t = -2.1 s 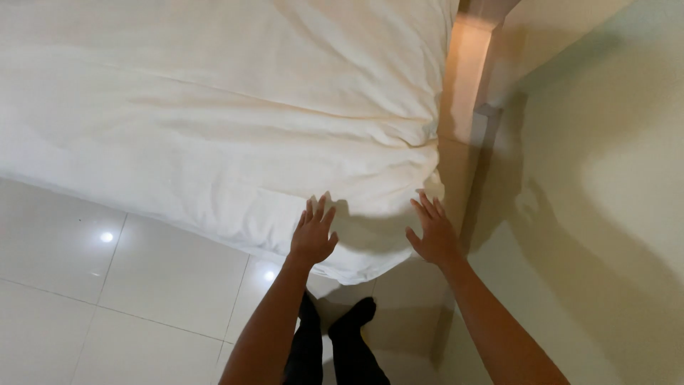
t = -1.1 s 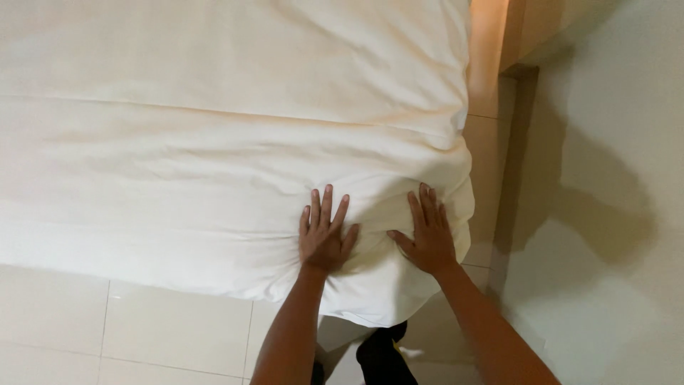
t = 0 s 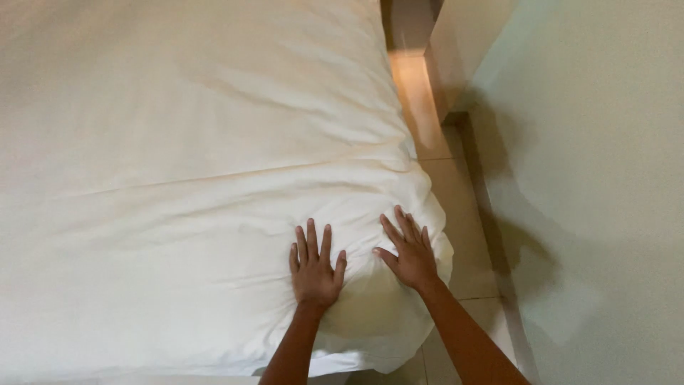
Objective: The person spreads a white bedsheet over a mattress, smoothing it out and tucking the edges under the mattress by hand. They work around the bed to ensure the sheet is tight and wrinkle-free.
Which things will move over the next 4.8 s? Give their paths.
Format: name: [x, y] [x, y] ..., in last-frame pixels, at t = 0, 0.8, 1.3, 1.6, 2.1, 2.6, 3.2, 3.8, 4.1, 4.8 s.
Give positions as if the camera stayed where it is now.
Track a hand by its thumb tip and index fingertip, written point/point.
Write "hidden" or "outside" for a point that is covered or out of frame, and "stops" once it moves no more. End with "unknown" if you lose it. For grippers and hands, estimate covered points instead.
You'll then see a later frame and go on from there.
white bedsheet: [203, 150] [203, 150] [97, 148] [116, 169] [121, 193] [150, 175] [177, 171] [176, 173] [165, 182] [151, 194]
left hand: [344, 251]/[328, 222] [332, 262]/[308, 222] [380, 354]/[362, 277] [383, 338]/[383, 302] [395, 356]/[399, 330] outside/[467, 381] [458, 351]/[463, 343] [457, 363]/[475, 334] outside outside
right hand: [373, 252]/[383, 217] [388, 259]/[398, 221] [396, 330]/[400, 290] [394, 335]/[403, 292] [417, 350]/[410, 319] [465, 380]/[471, 345] outside/[508, 334] [472, 377]/[500, 335] [499, 370]/[493, 346] outside

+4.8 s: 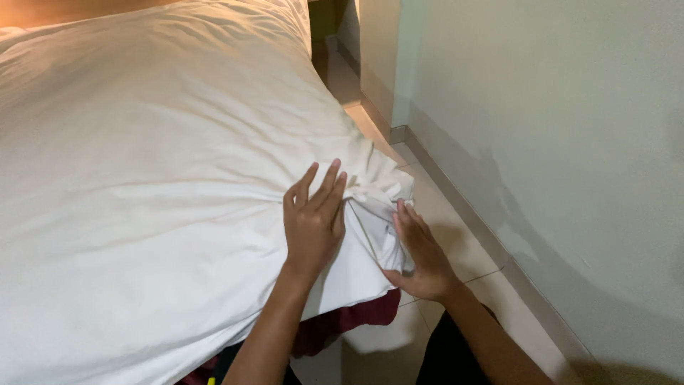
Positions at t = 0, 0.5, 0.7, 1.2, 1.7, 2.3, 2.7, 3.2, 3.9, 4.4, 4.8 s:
left hand: [342, 200]/[346, 176] [338, 190]/[335, 171] [339, 193]/[339, 175] [363, 217]/[359, 169] [367, 201]/[383, 178] [368, 192]/[374, 174] [374, 204]/[382, 181] [360, 199]/[366, 178] [385, 204]/[386, 193] [398, 203]/[397, 194] [360, 247]/[370, 219]
right hand: [385, 269]/[394, 212] [372, 287]/[373, 238] [381, 256]/[373, 233] [378, 200]/[371, 162] [406, 211]/[402, 183] [394, 227]/[405, 189] [412, 258]/[408, 234] [448, 275]/[448, 253] [398, 250]/[400, 242] [410, 261]/[421, 241] [370, 283]/[382, 238]

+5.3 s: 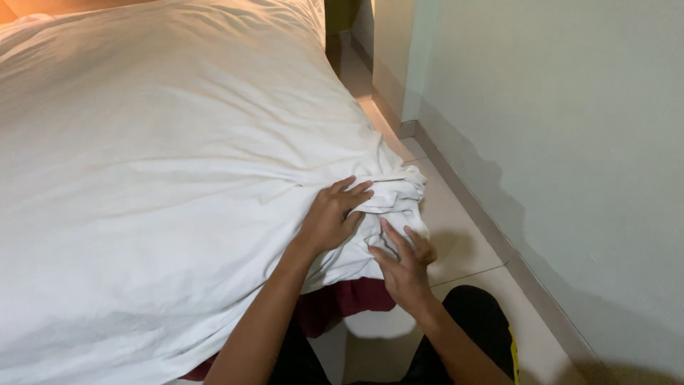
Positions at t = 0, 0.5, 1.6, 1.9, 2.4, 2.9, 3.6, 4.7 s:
white bedsheet: [176, 150] [175, 145] [116, 155] [117, 159] [112, 165] [114, 173] [133, 175] [125, 173]
left hand: [357, 214]/[371, 191] [361, 241]/[364, 209] [302, 229]/[300, 201] [298, 248]/[313, 224] [307, 271]/[295, 239] [208, 229]/[204, 202] [276, 264]/[246, 224] [207, 289]/[163, 268]
right hand: [380, 257]/[370, 252] [371, 268]/[371, 256] [313, 187]/[292, 178] [312, 193]/[295, 179] [312, 206]/[295, 169] [275, 200]/[240, 188] [269, 204]/[250, 194] [246, 228]/[215, 200]

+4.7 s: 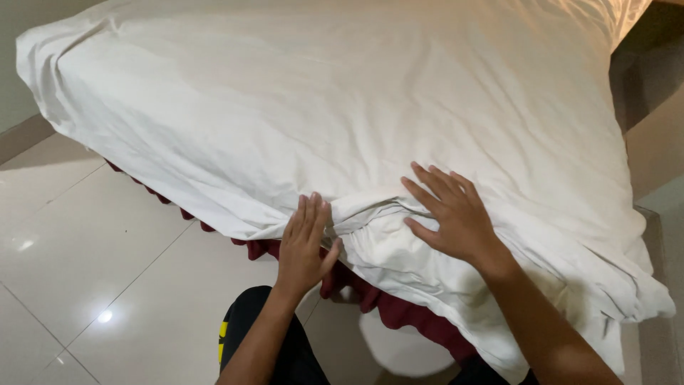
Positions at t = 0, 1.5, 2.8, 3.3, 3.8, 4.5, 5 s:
white bedsheet: [358, 107] [326, 99] [325, 105] [331, 113] [354, 94] [422, 109] [481, 137]
left hand: [338, 238]/[326, 200] [298, 214]/[306, 202] [298, 240]/[309, 224] [390, 263]/[408, 228] [469, 256]/[504, 224] [488, 296]/[534, 293] [540, 381]/outside
right hand: [407, 220]/[403, 178] [331, 215]/[329, 171] [390, 235]/[366, 196] [422, 276]/[427, 222] [536, 274]/[559, 225] [627, 353]/[663, 331] outside

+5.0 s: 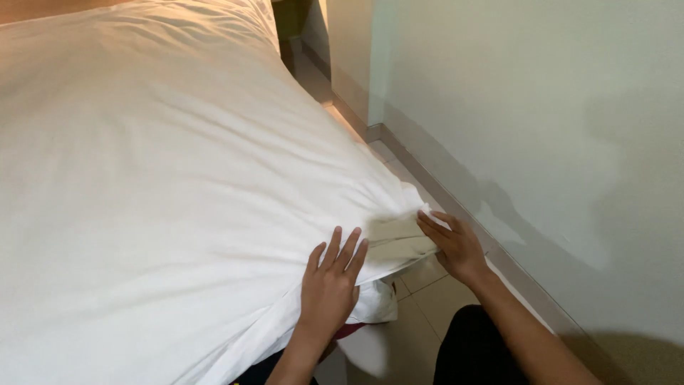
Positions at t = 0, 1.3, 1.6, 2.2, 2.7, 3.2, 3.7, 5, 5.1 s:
white bedsheet: [155, 171] [225, 181] [219, 180] [217, 184] [210, 186] [164, 193] [81, 200] outside outside
left hand: [345, 275]/[365, 243] [446, 276]/[439, 244] [417, 276]/[409, 246] [418, 285]/[414, 258] [406, 273]/[401, 243] [374, 272]/[380, 260] [269, 283]/[254, 247] [164, 286]/[168, 279] [162, 286]/[169, 279]
right hand: [443, 243]/[420, 219] [452, 265]/[436, 245] [442, 261]/[434, 244] [420, 259]/[412, 247] [425, 256]/[422, 239] [393, 265]/[384, 255] [311, 288]/[303, 249] [224, 274]/[212, 261] [226, 271]/[212, 260]

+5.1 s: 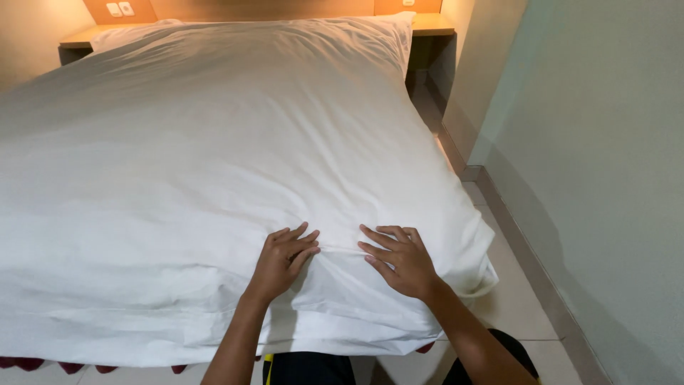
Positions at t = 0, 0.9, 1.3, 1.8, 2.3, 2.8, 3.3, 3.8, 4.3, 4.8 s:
white bedsheet: [240, 166] [236, 168] [233, 172] [221, 168] [226, 143] stops
left hand: [313, 251]/[318, 248] [312, 261]/[313, 255] [277, 273]/[279, 258] [276, 275]/[279, 262] [250, 208]/[239, 200] [238, 208]/[228, 192] [257, 255]/[250, 237] [263, 272]/[256, 252] [268, 275]/[261, 253] [270, 275]/[262, 255]
right hand: [368, 261]/[359, 246] [366, 266]/[356, 255] [327, 286]/[321, 253] [314, 280]/[302, 268] [311, 206]/[317, 184] [299, 201]/[310, 172] [319, 244]/[328, 213] [328, 262]/[335, 230] [333, 261]/[340, 230] [334, 264]/[341, 233]

